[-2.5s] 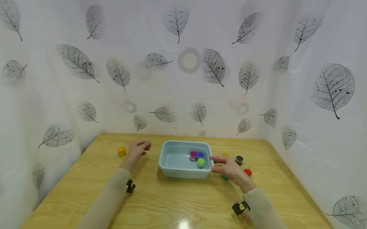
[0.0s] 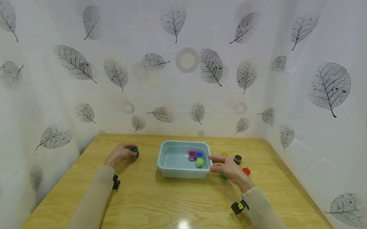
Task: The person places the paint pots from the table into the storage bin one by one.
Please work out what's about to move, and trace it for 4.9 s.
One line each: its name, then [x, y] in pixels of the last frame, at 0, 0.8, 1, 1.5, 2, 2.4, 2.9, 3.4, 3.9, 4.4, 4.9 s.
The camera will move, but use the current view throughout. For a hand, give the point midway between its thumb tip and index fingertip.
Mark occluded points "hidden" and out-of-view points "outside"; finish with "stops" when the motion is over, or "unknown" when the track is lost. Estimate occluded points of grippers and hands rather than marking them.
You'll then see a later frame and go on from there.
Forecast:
dark teal paint pot: [135, 152] [137, 147] [141, 146] [146, 142] [154, 142] [160, 141] [170, 145] [177, 148] [182, 151] [186, 156] [189, 160]
left hand: [136, 151] [138, 146] [142, 144] [147, 141] [156, 141] [161, 141] [171, 145] [177, 147] [183, 152] [188, 156] [190, 161]

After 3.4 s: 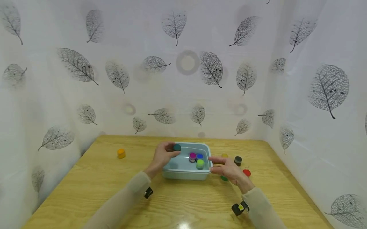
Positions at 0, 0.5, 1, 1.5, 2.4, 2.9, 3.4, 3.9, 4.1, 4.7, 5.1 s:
dark teal paint pot: [177, 149] [182, 152] [187, 157] [190, 161] [193, 163] stops
left hand: [178, 148] [184, 153] [188, 158] [191, 162] [190, 163] [191, 161] [189, 155] [180, 146] [176, 145] [161, 142] [153, 143]

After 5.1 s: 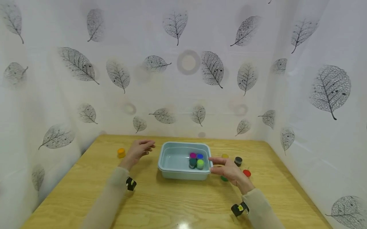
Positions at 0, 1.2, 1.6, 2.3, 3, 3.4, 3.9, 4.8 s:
orange paint pot: [121, 153] [121, 153] [121, 153] [122, 153] [124, 151] [127, 149] [134, 147] [150, 145]
left hand: [154, 143] [121, 143] [120, 146] [122, 150] [125, 149] [128, 146] [135, 145] [152, 144]

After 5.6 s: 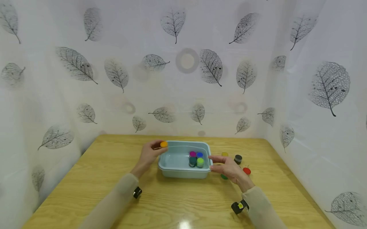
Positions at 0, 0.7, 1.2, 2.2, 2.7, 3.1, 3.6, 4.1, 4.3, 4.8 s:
orange paint pot: [164, 146] [172, 145] [178, 147] [185, 153] stops
left hand: [166, 146] [175, 145] [180, 148] [186, 155] [184, 155] [184, 156] [184, 156] [183, 152] [185, 147] [185, 144]

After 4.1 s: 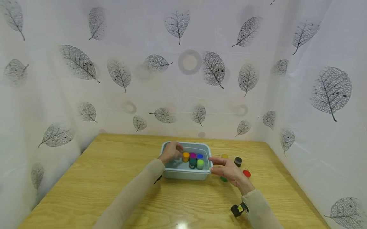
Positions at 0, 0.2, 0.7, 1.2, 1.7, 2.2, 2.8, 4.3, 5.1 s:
bright green paint pot: [224, 179] [224, 179] [224, 179] [224, 179] [224, 179] [224, 179] [224, 176] [219, 163] [212, 155]
left hand: [183, 154] [185, 149] [185, 145] [180, 147] [169, 150] [162, 153] stops
right hand: [210, 164] [210, 164] [212, 163] [219, 159] [224, 161] [224, 167] [222, 172] [217, 161] [210, 153]

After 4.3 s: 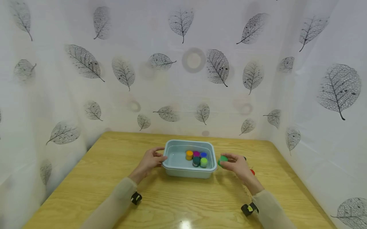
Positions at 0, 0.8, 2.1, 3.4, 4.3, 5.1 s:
bright green paint pot: [223, 162] [215, 153] [194, 154] [189, 161] stops
right hand: [221, 159] [213, 152] [192, 154] [187, 160] [188, 159] [197, 153]

